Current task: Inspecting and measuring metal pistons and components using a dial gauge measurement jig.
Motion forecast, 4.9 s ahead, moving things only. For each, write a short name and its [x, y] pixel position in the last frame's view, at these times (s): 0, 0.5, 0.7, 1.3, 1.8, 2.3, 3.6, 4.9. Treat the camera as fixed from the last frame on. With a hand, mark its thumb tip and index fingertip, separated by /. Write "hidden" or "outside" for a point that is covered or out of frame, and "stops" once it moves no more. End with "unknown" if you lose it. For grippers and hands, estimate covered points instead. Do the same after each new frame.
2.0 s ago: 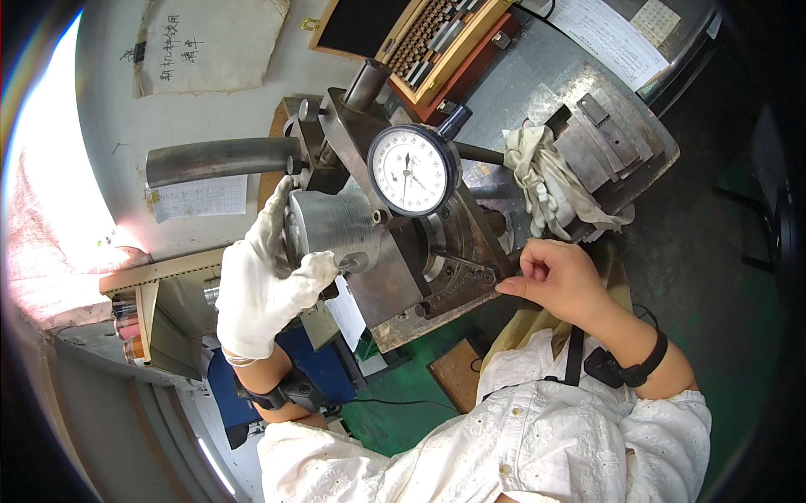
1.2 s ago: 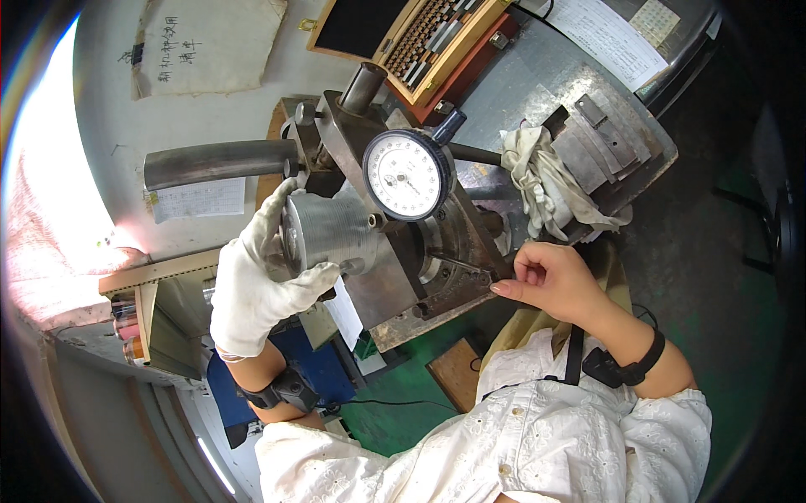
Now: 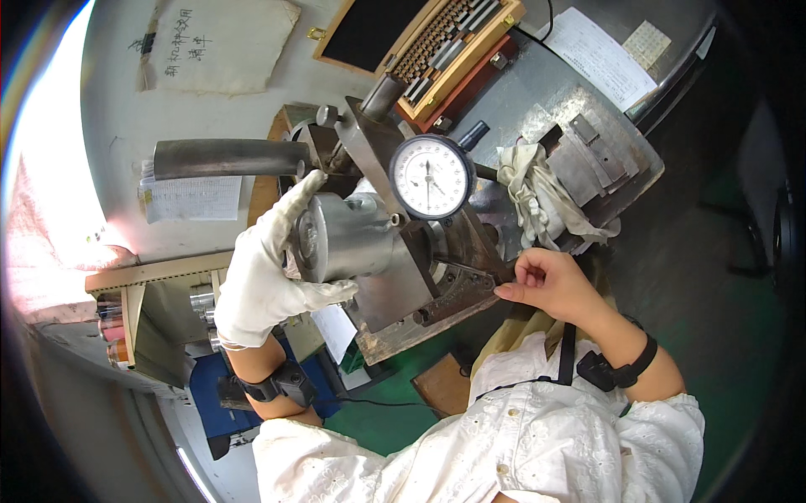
grey metal piston: [344, 236] [359, 225] [356, 227] [393, 318] [232, 193] [280, 137] [276, 147] [276, 147]
left hand: [347, 286]/[315, 177] [369, 271]/[327, 169] [372, 268]/[326, 169] [395, 361]/[349, 265] [235, 207]/[215, 188] [281, 137]/[265, 137] [407, 310]/[388, 295] [382, 325]/[373, 326]
right hand: [497, 296]/[528, 291] [511, 278]/[535, 279] [515, 274]/[539, 277] [538, 257]/[550, 260] [567, 242]/[575, 253] [590, 247]/[591, 265] [508, 322]/[521, 325] [487, 264]/[486, 236]

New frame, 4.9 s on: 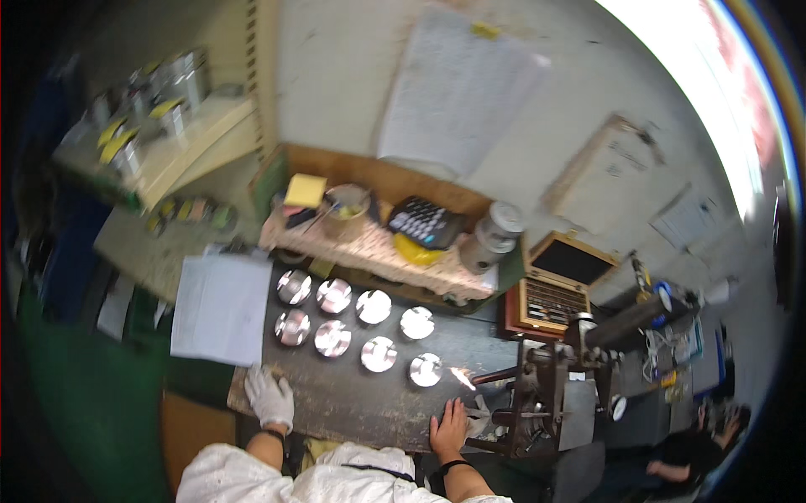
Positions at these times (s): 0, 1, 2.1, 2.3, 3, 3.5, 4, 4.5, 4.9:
printed sheet with blank back: [220, 309] [220, 309] [220, 309] [220, 309] [220, 309] [219, 310] [200, 281] [251, 352] [320, 344]
left hand: [282, 383]/[264, 369] [278, 382]/[265, 371] [279, 383]/[266, 371] [279, 385]/[261, 370] [282, 383]/[253, 367] [259, 352]/[249, 343] [182, 352]/[182, 342] [220, 403]/[225, 401] [266, 407]/[264, 396]
right hand: [433, 420]/[451, 403] [426, 418]/[443, 402] [426, 418]/[443, 402] [427, 421]/[444, 405] [436, 422]/[451, 404] [442, 421]/[457, 402] [441, 420]/[454, 401] [446, 417]/[460, 399] [411, 393]/[407, 388]

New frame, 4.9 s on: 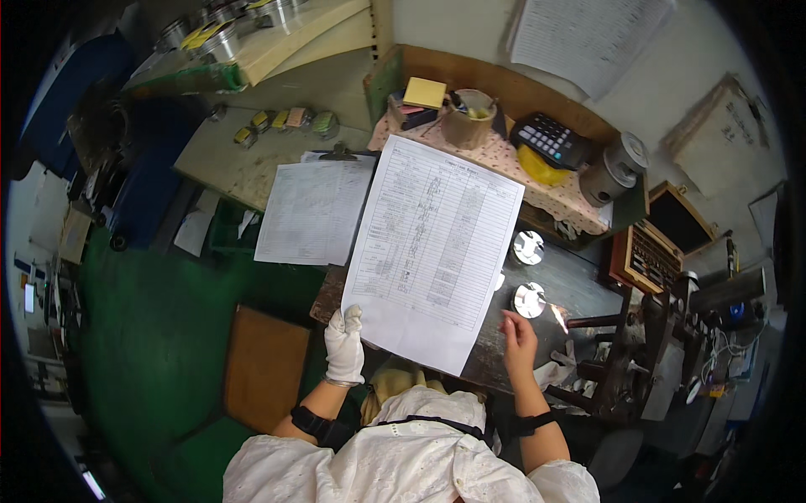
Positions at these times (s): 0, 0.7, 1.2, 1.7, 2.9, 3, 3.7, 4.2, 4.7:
printed sheet with blank back: [431, 251] [478, 259] [429, 264] [405, 316] [361, 267] [360, 277] hidden hidden [399, 247]
filled-in inspection form: [311, 211] [311, 211] [311, 211] [331, 210] [415, 303] [414, 304] [432, 295] [464, 284] [472, 283]
left hand: [353, 318]/[354, 305] [415, 345]/[424, 323] [314, 269]/[302, 275] [280, 250]/[287, 255] [402, 373]/[402, 375] [406, 377]/[405, 375] [378, 336]/[379, 325] [396, 325]/[406, 318] [396, 314]/[402, 309]
right hand: [508, 322]/[505, 316] [479, 323]/[480, 300] [456, 322]/[456, 317] [416, 338]/[425, 330] [447, 323]/[435, 331] [439, 332]/[437, 332] [466, 330]/[463, 320] [489, 329]/[485, 319] [493, 326]/[489, 317]

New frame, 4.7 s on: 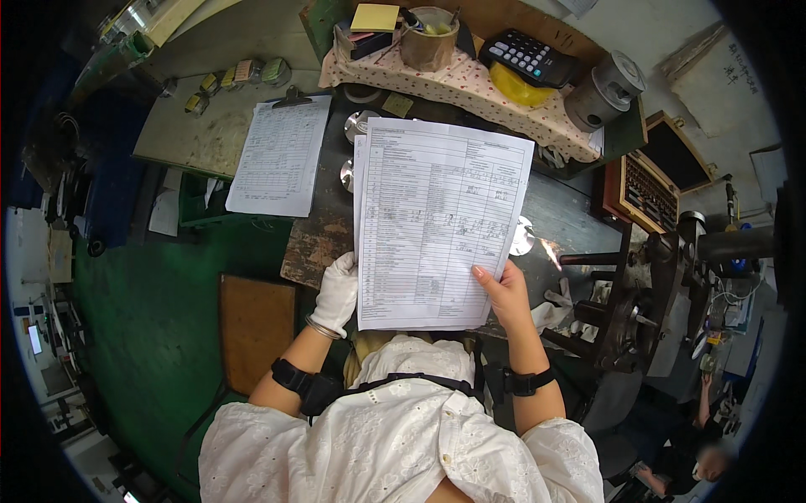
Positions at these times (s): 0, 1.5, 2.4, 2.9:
filled-in inspection form: [438, 224] [380, 225] [315, 214] [320, 233]
left hand: [368, 264]/[374, 257] [329, 254]/[333, 251] [278, 228]/[260, 218] [445, 290]/[453, 285]
right hand: [476, 268]/[472, 258] [468, 275]/[466, 270] [455, 316]/[454, 308] [465, 346]/[467, 342]

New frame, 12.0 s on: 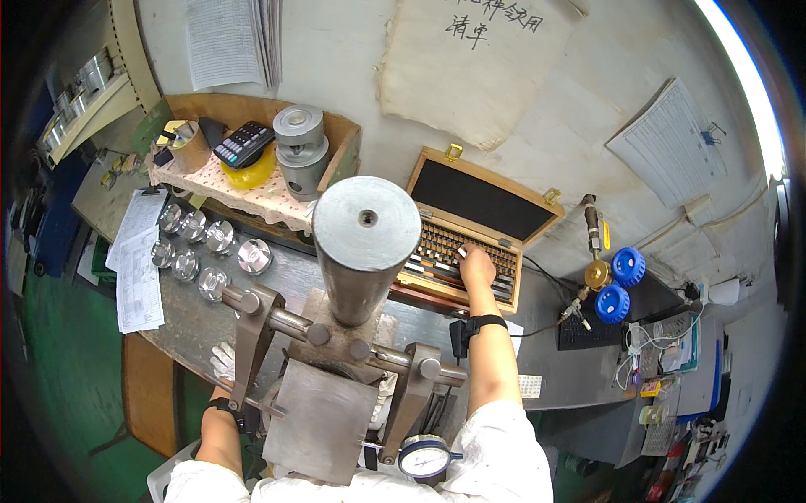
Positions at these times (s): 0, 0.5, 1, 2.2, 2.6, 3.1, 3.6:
large steel gauge block: hidden [538, 286] [497, 496] [222, 437] [228, 426] stops
thin steel gauge block: [462, 251] [466, 334] [459, 492] [201, 421] [222, 429] [214, 427] [215, 425]
right hand: [461, 257]/[467, 251] [523, 280]/[532, 276] [465, 493]/[474, 486] [203, 422]/[205, 413] [229, 434]/[229, 422] [222, 433]/[222, 422] [222, 431]/[223, 422]

